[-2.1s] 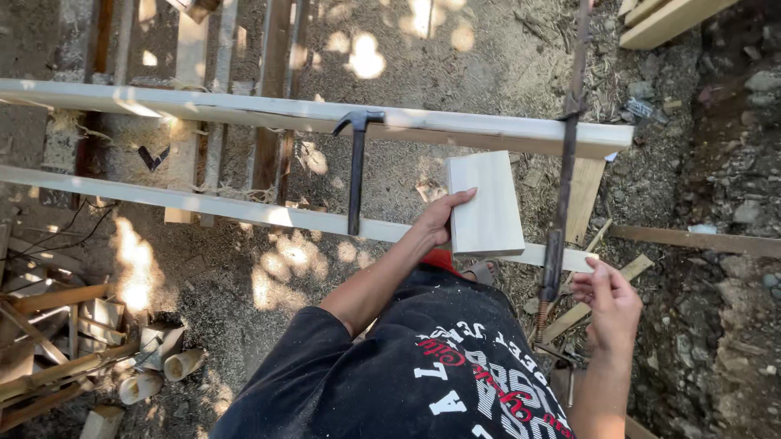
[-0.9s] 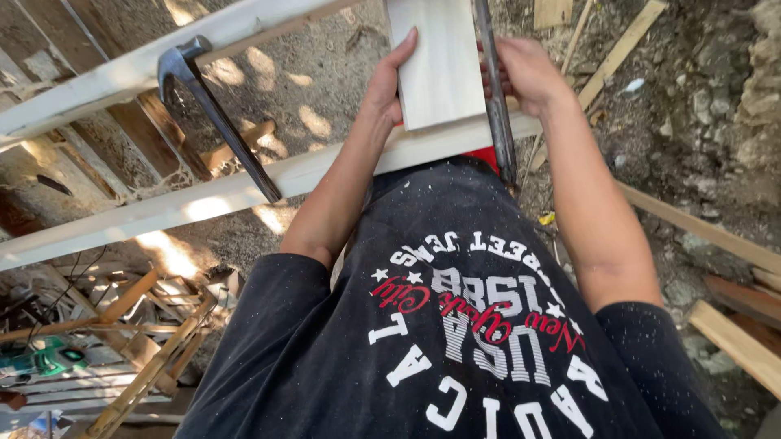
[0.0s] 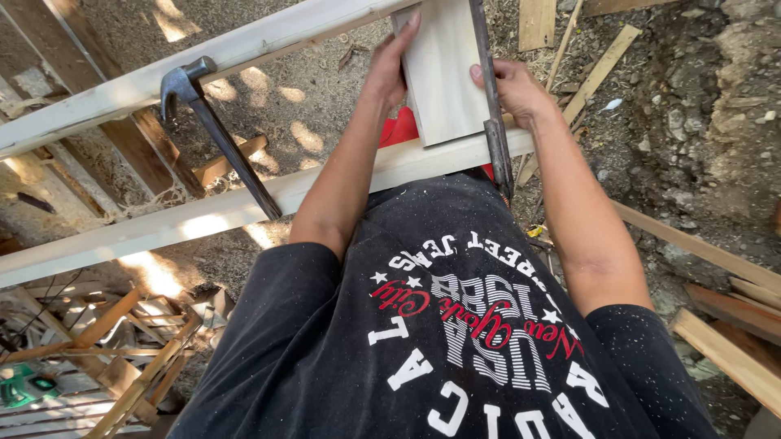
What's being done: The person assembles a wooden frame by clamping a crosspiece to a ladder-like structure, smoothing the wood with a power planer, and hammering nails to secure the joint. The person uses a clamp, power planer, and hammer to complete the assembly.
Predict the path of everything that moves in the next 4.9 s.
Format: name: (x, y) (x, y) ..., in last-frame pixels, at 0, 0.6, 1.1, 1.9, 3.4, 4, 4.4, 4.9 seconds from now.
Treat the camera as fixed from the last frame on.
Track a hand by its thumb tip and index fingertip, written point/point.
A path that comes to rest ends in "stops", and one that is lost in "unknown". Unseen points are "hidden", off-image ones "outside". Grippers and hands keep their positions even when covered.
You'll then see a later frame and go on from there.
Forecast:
short pale wooden block: (443, 73) (450, 63) (455, 67) (443, 67) (452, 78) (448, 67) (454, 60) (446, 68)
long metal bar clamp with crank: (491, 91) (491, 91) (491, 91) (487, 103) (496, 98) (488, 98) (506, 98) (503, 113)
left hand: (422, 26)/(423, 27) outside (431, 1)/outside outside (428, 1)/outside outside outside outside
right hand: (470, 70)/(476, 72) (499, 56)/(497, 47) (530, 83)/(538, 65) (544, 211)/(533, 231) (494, 198)/(515, 189) (492, 185)/(509, 173) (496, 192)/(516, 175) (495, 189)/(516, 173)

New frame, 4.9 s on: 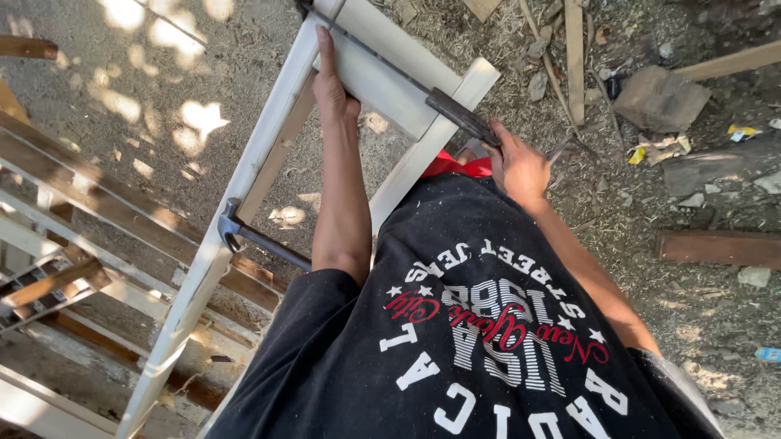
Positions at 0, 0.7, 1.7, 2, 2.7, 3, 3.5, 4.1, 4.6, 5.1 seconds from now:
left hand: (323, 36)/(334, 33) (324, 45)/(333, 37) (324, 34)/(341, 29) (325, 34)/(342, 29) (325, 31)/(332, 21) (326, 30)/(329, 21) (324, 37)/(335, 48) (487, 141)/(485, 132) (487, 145)/(484, 134) (476, 142)/(465, 116)
right hand: (486, 143)/(491, 116) (491, 155)/(492, 122) (524, 168)/(552, 137) (522, 169)/(540, 150) (527, 172)/(541, 139) (523, 171)/(529, 143) (516, 172)/(521, 153) (516, 167)/(527, 162) (515, 194)/(524, 201) (528, 199)/(546, 180)

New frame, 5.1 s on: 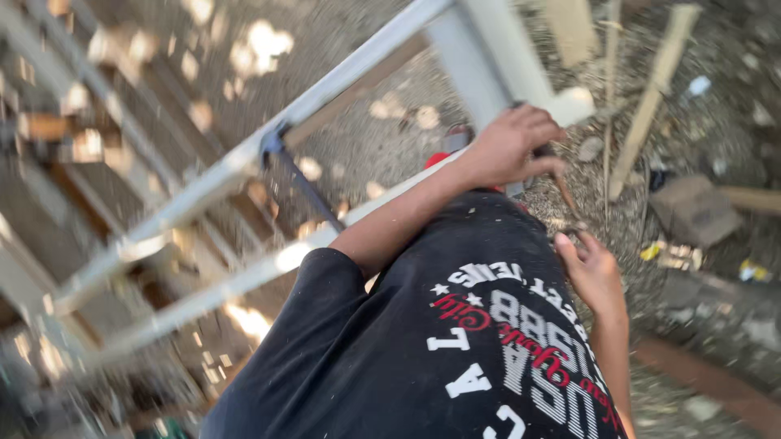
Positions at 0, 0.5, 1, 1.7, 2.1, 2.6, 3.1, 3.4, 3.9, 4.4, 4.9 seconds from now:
short pale wooden block: (470, 67) (470, 67) (470, 67) (473, 75) (465, 82) (473, 72) (475, 80) (471, 82) (469, 84) (477, 79) (476, 67)
claw hammer with dark handle: (299, 180) (276, 163) outside (503, 3) (415, 38) outside (627, 77) (625, 159) (583, 206) (581, 212) (601, 212)
long metal bar clamp with crank: (506, 95) (495, 76) (495, 76) (495, 76) (495, 76) (495, 76) (495, 76) (495, 76) (502, 92) (514, 91) (515, 86)
left hand: (540, 165)/(541, 137) (300, 150)/(307, 165) (428, 47)/(429, 52) (453, 34)/(468, 29) (481, 105)/(491, 90) (476, 88)/(487, 76) (454, 41)/(465, 39) (450, 44)/(461, 41) (449, 41)/(462, 43) (453, 34)/(457, 41) (455, 21)/(456, 28)
right hand: (557, 240)/(577, 233) (463, 152)/(460, 133) (502, 65)/(516, 67) (527, 52)/(544, 55) (458, 86)/(471, 78) (520, 54)/(529, 52) (621, 114)/(618, 131) (599, 173)/(604, 185) (574, 207)/(564, 216) (576, 207)/(562, 216) (578, 208)/(559, 224)

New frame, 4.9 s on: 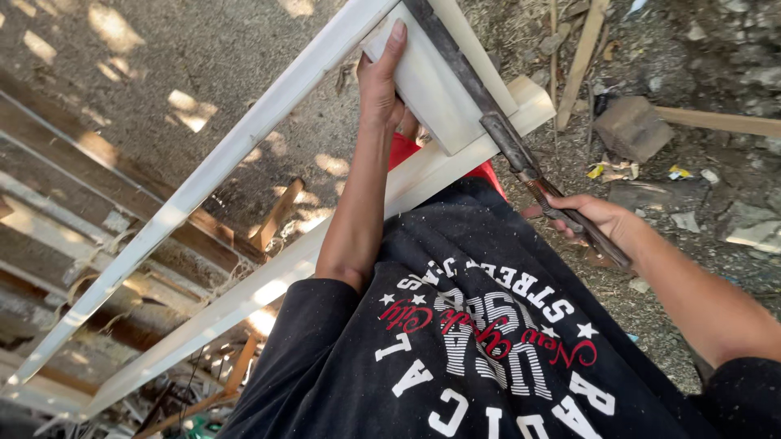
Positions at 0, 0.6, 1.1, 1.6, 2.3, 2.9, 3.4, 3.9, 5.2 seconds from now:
claw hammer with dark handle: (574, 217) (588, 226) (546, 220) (546, 219) (571, 216) (614, 178) (624, 178) (623, 173) (626, 201)
long metal bar clamp with crank: (476, 91) (477, 94) (464, 104) (461, 108) (469, 109) (456, 108) (472, 116) (466, 111) (491, 143)
left hand: (402, 35)/(398, 23) (398, 37)/(394, 23) (391, 34)/(395, 19) (408, 77)/(392, 81) (518, 178)/(511, 168) (500, 177)/(507, 160) (514, 176)/(525, 167) (497, 170)/(493, 162) (524, 143)/(530, 159)
right hand: (548, 202)/(531, 215) (565, 219)/(562, 223) (527, 227)/(521, 225) (525, 227)/(518, 230) (551, 215)/(556, 234) (605, 168)/(606, 186) (609, 173)/(611, 185) (604, 165)/(604, 182) (634, 227)/(646, 210)

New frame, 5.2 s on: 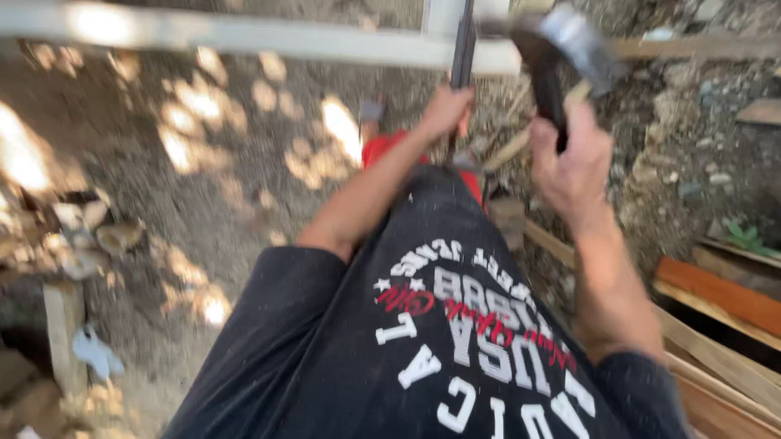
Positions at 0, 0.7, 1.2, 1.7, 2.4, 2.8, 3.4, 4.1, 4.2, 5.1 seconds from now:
short pale wooden block: (442, 10) (442, 10) (442, 10) (442, 10) outside outside outside outside stops
claw hammer with dark handle: (552, 98) (630, 127) (631, 79) (556, 85) (541, 85) (522, 81) (508, 34) outside outside outside
long metal bar clamp with crank: (464, 43) (470, 12) (470, 11) outside outside outside outside outside outside outside
left hand: (471, 99)/(465, 115) (469, 94)/(465, 106) (469, 100)/(465, 114) (478, 99)/(466, 110) (450, 41)/(435, 2) (451, 35)/outside (440, 22)/outside outside outside outside
right hand: (541, 127)/(554, 124) (538, 119)/(549, 105) (576, 112)/(579, 116) (544, 104)/(543, 118) (529, 98)/(542, 94) (514, 100)/(526, 98) (504, 54)/(515, 56) (466, 128)/(467, 113) (495, 155)/(500, 141) (470, 152)/(451, 166)

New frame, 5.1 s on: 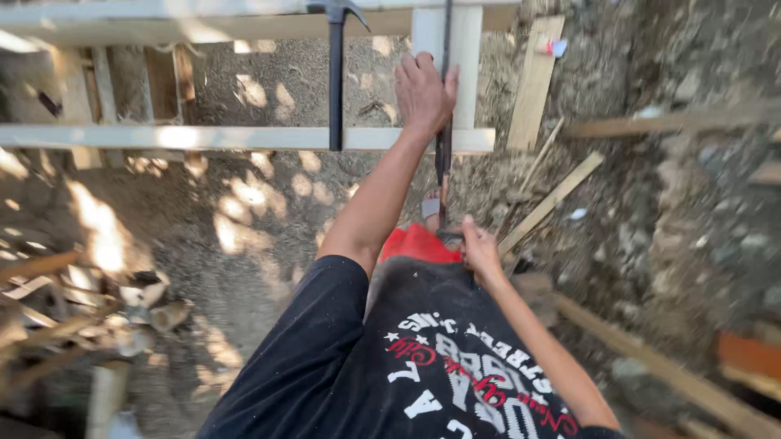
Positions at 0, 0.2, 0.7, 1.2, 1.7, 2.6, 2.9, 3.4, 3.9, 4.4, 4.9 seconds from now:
short pale wooden block: (427, 49) (427, 49) (427, 49) (427, 49) (427, 49) (427, 49) (427, 49) (427, 49) (428, 74) stops
claw hammer with dark handle: (336, 67) (336, 67) (336, 67) (336, 67) (336, 67) (336, 67) (336, 71) (390, 135) (394, 168) (400, 143) (368, 137)
long metal bar clamp with crank: (445, 91) (447, 103) (438, 104) (435, 104) (439, 102) (442, 98) stops
left hand: (453, 66)/(424, 61) (458, 65)/(439, 76) (430, 194)/(437, 191) (425, 191)/(432, 191) (437, 186)/(443, 182) (421, 164)/(436, 144) (341, 58)/(329, 53) (373, 78)/(391, 88) (429, 50)/(441, 56) (424, 52)/(436, 61) (423, 50)/(436, 62)
right hand: (465, 218)/(452, 232) (467, 219)/(455, 237) (464, 219)/(467, 225) (464, 205)/(463, 216) (433, 224)/(467, 225) (436, 215)/(454, 222) (352, 165)/(368, 161) (367, 159)/(379, 161) (383, 179)/(395, 185) (387, 148)/(398, 153) (355, 132)/(374, 131)

